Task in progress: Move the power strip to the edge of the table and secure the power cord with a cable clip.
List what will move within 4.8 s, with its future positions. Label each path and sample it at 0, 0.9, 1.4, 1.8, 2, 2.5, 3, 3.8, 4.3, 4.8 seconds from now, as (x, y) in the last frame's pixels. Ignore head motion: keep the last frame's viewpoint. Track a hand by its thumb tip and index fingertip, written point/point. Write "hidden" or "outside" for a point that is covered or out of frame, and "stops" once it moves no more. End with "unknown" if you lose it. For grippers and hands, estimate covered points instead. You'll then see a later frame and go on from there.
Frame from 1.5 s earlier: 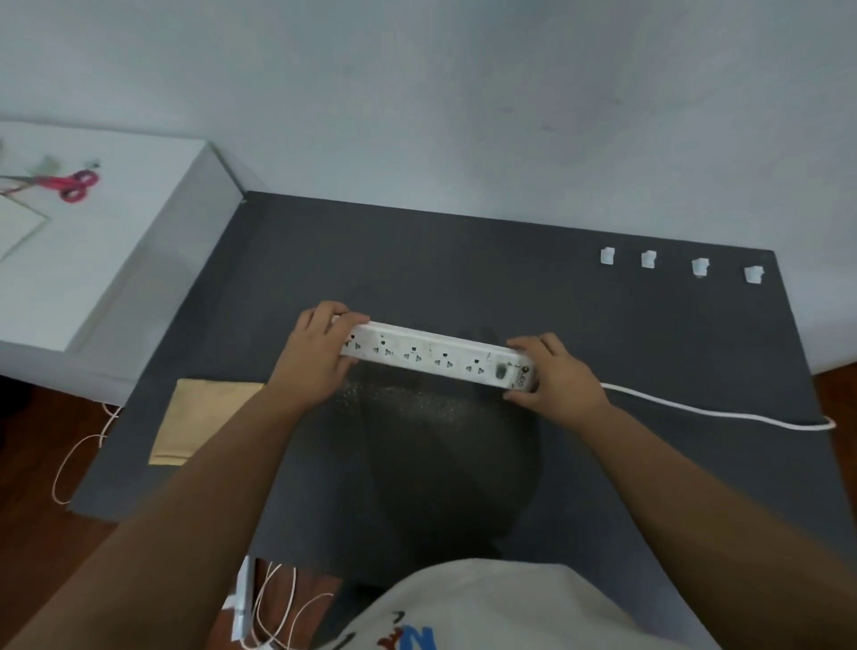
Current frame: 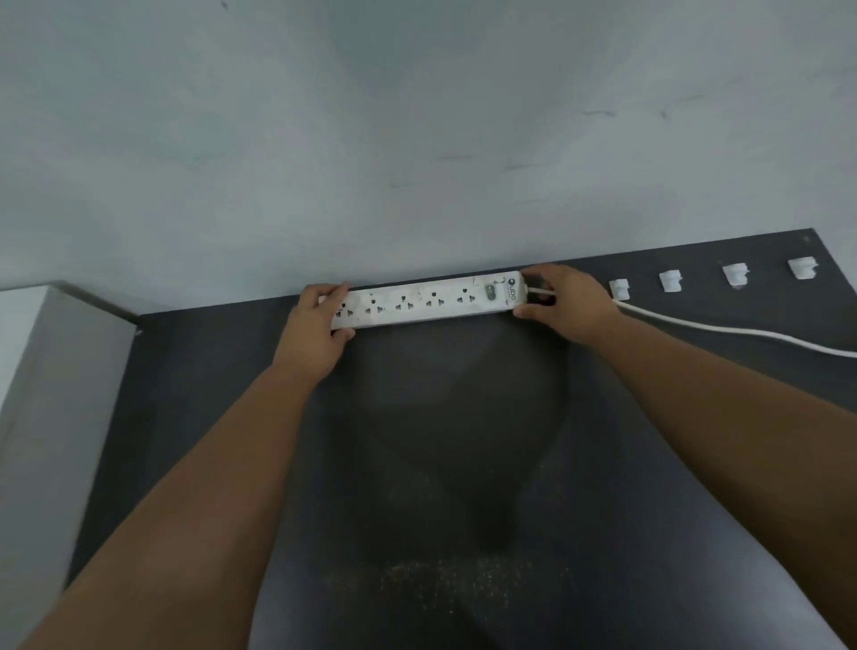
white power strip: (426, 300) (413, 291) (405, 292) (399, 299) stops
white power cord: (710, 327) (710, 327) (666, 315) (647, 311) (634, 313) (631, 315) (627, 318) (631, 311) (622, 312) (625, 290)
left hand: (347, 333)/(341, 288) (494, 315)/(476, 269) (503, 328)/(492, 279) (613, 308)/(609, 271) (632, 286)/(620, 277) (630, 288)/(623, 286) (629, 274)/(623, 284) (639, 296)/(630, 263) (688, 274)/(684, 265) (684, 268)/(682, 269)
right hand: (513, 313)/(521, 278) (513, 295)/(523, 267) (668, 306)/(667, 303) (668, 299)/(664, 300) (669, 302)/(667, 302) (668, 303)/(665, 303) (678, 315)/(664, 304) (685, 290)/(706, 271) (733, 301)/(727, 293) (724, 272)/(722, 269)

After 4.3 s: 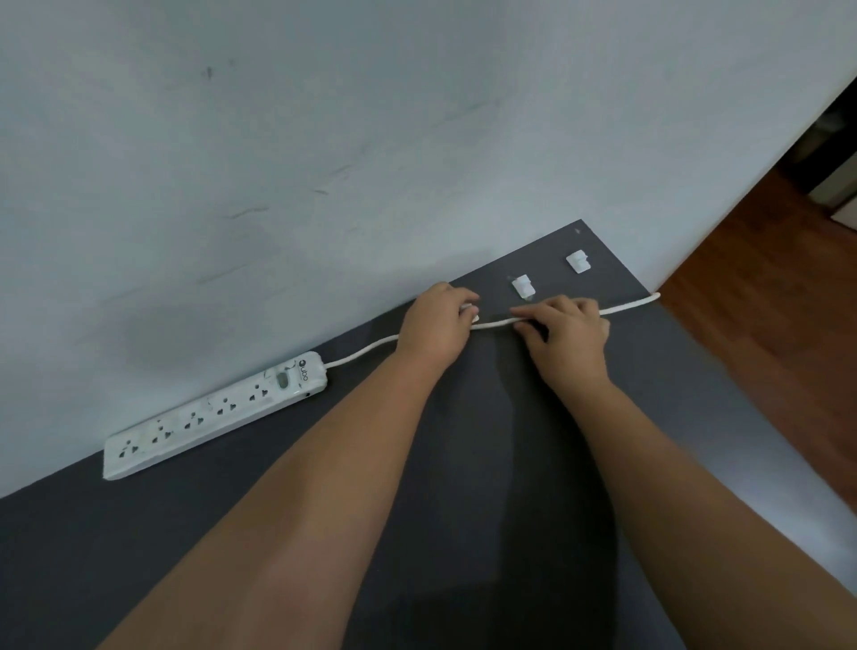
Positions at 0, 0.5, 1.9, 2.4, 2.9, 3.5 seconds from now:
white power cord: (493, 324) (487, 299) (512, 283) (506, 295) (497, 295) (488, 300)
left hand: (473, 305)/(473, 293) (469, 299)/(473, 298) (519, 273)/(514, 279) (562, 267)/(552, 253) (580, 253)/(576, 257) (571, 243)/(567, 251)
right hand: (519, 319)/(515, 311) (506, 291)/(507, 287) (558, 281)/(556, 279) (628, 287)/(615, 277) (625, 268)/(614, 258) (617, 255)/(605, 246)

